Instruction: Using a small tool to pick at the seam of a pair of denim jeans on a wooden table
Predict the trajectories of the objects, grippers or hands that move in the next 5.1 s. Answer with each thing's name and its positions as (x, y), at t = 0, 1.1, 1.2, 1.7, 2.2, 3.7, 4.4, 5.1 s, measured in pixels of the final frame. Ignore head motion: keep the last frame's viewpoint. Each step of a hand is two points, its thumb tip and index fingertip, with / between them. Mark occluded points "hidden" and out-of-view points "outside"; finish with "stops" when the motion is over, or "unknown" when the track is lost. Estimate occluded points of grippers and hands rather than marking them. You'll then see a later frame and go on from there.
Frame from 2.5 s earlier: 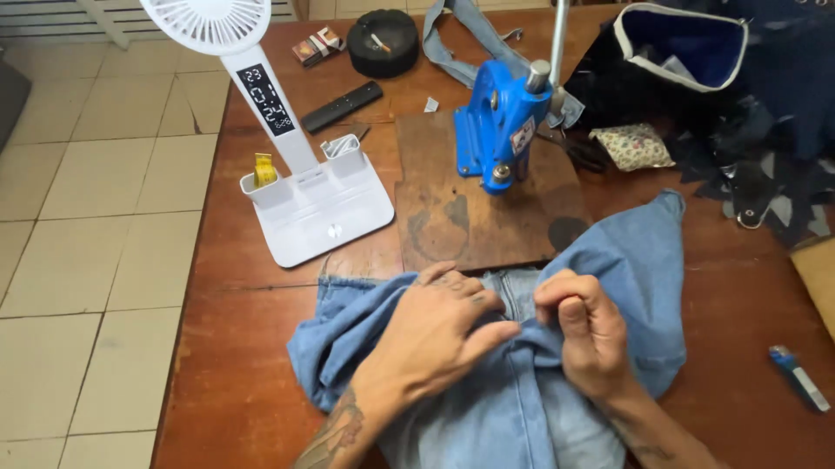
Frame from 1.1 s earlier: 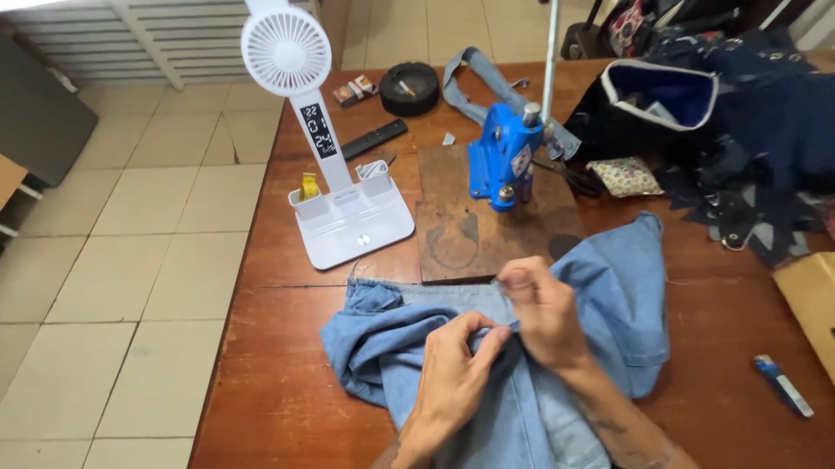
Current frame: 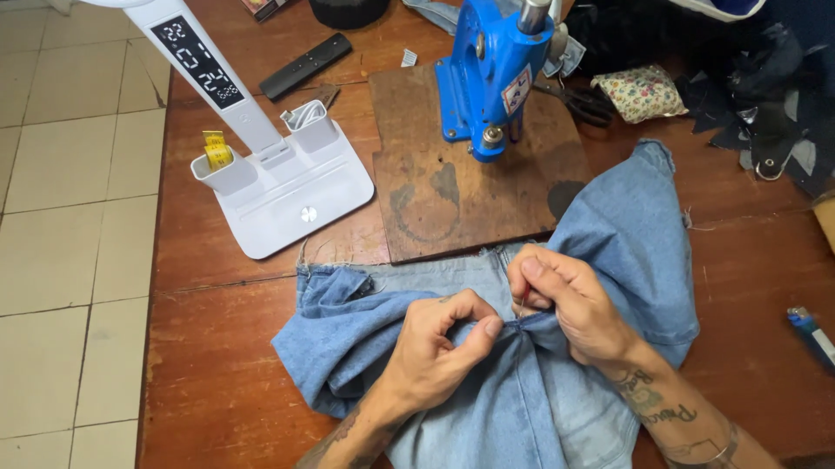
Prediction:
light blue denim jeans: (517, 341) (518, 349) (518, 349) (517, 353) (519, 361) (522, 355) (515, 352) (515, 348)
red-handled seam ripper: (518, 310) (516, 320) (516, 320) (513, 324) (524, 338) (524, 328) (520, 320) (521, 321)
left hand: (497, 323)/(490, 337) (498, 329)/(490, 343) (499, 331)/(490, 345) (501, 343)/(490, 353) (503, 345)/(489, 354) (498, 342)/(487, 354) (493, 336)/(483, 348) (483, 325)/(472, 342)
right hand: (525, 263)/(520, 295) (520, 276)/(522, 314) (521, 275)/(523, 313) (514, 273)/(516, 308) (508, 288)/(522, 328) (511, 274)/(523, 314) (521, 269)/(515, 309) (522, 268)/(522, 310)

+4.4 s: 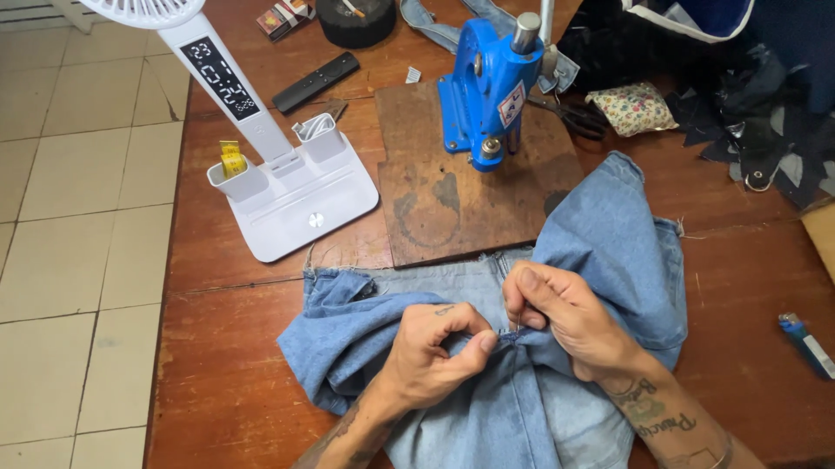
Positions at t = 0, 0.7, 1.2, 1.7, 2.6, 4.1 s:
light blue denim jeans: (513, 352) (513, 347) (513, 349) (513, 349) (513, 319) (508, 331)
red-handled seam ripper: (518, 322) (519, 322) (521, 325) hidden hidden (508, 293)
left hand: (492, 336)/(483, 348) (482, 325)/(471, 341) (482, 330)/(471, 344) (474, 321)/(466, 338) (505, 308)/(480, 317) (490, 307)/(479, 328)
right hand: (519, 272)/(514, 311) (520, 271)/(520, 312) (521, 273)/(511, 308) (555, 283)/(541, 316) (523, 277)/(515, 257) (516, 252)/(506, 284)

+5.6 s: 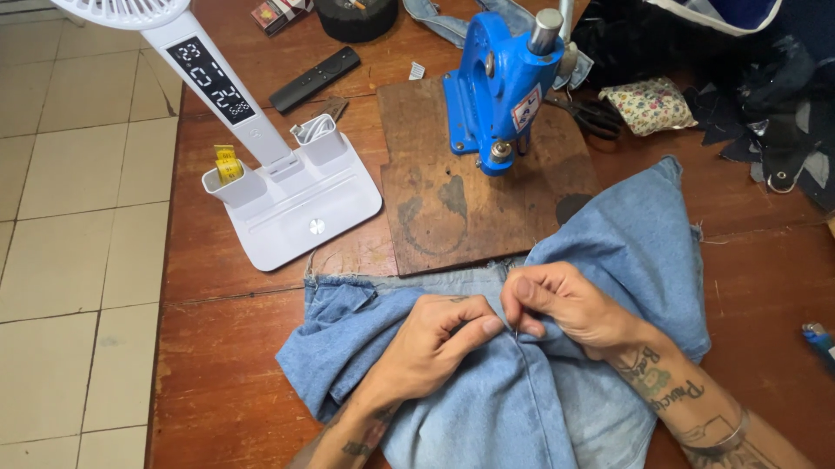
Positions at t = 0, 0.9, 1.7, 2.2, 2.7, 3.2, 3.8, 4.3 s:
light blue denim jeans: (517, 348) (518, 346) (518, 346) (516, 340) (533, 347) (536, 357) (574, 340) (526, 337)
red-handled seam ripper: (518, 323) (522, 313) (521, 317) (519, 309) hidden hidden hidden (572, 220)
left hand: (499, 322)/(476, 344) (494, 324)/(474, 349) (493, 321)/(474, 346) (486, 309)/(463, 337) (493, 317)/(455, 342) (506, 365)/(467, 363) (465, 374)/(424, 374) (503, 329)/(472, 326)
right hand: (515, 285)/(512, 321) (530, 270)/(520, 302) (526, 270)/(518, 303) (537, 279)/(515, 303) (586, 259)/(566, 248) (622, 263)/(604, 259) outside (570, 236)/(547, 210)

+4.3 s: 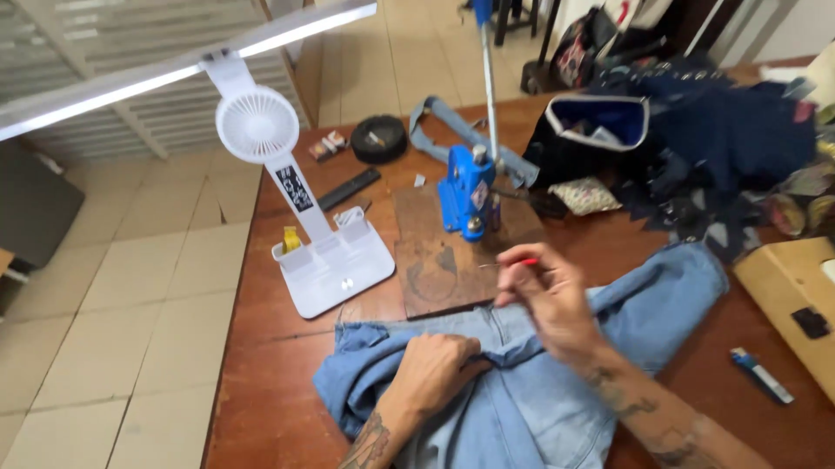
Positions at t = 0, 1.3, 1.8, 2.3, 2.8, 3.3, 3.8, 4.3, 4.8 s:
light blue denim jeans: (509, 371) (488, 373) (490, 371) (489, 372) stops
red-handled seam ripper: (517, 263) (492, 308) (504, 307) (500, 312) (497, 327) (491, 340) stops
left hand: (489, 365)/(465, 364) (480, 359)/(456, 367) (480, 360)/(456, 368) (479, 361)/(459, 371) (479, 361)/(456, 369) (469, 360)/(460, 368) (470, 359)/(457, 373) (470, 364)/(459, 374) (470, 366)/(455, 378)
right hand: (514, 272)/(502, 259) (492, 309)/(480, 309) (491, 309)/(491, 319) (487, 315)/(485, 324) (507, 312)/(494, 327) (497, 315)/(493, 334) (491, 317)/(495, 340) (484, 319)/(487, 342) (484, 319)/(487, 345)

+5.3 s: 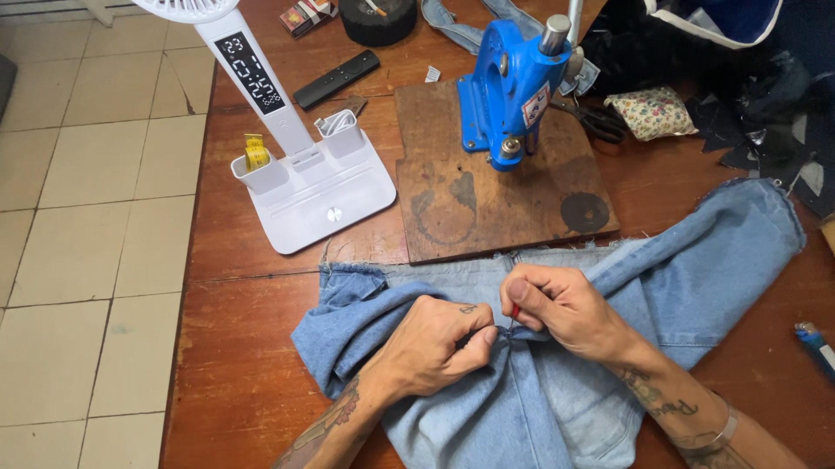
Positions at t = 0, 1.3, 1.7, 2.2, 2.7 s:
red-handled seam ripper: (514, 313) (517, 313) (518, 315) (519, 317) (517, 341)
right hand: (512, 285)/(510, 316) (516, 284)/(511, 314) (516, 316)/(520, 346) (522, 288)/(514, 316) (520, 308)/(517, 336)

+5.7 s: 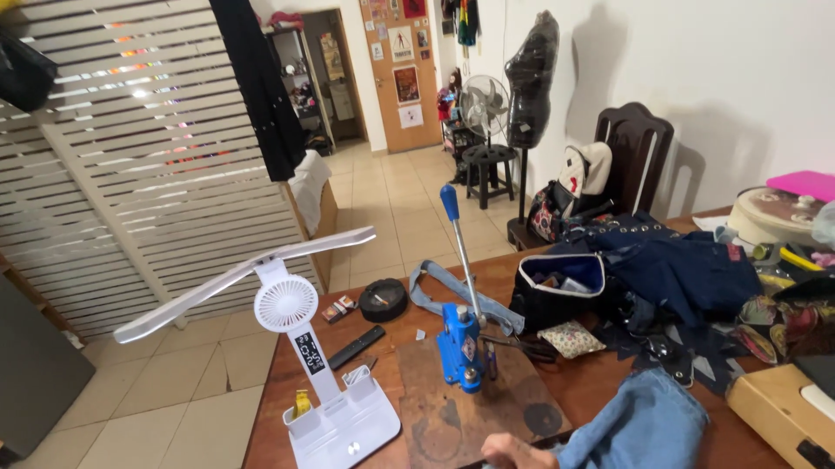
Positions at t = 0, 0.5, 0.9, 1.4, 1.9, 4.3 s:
red-handled seam ripper: hidden (524, 454) (519, 458) (512, 463) (511, 466) (520, 420)

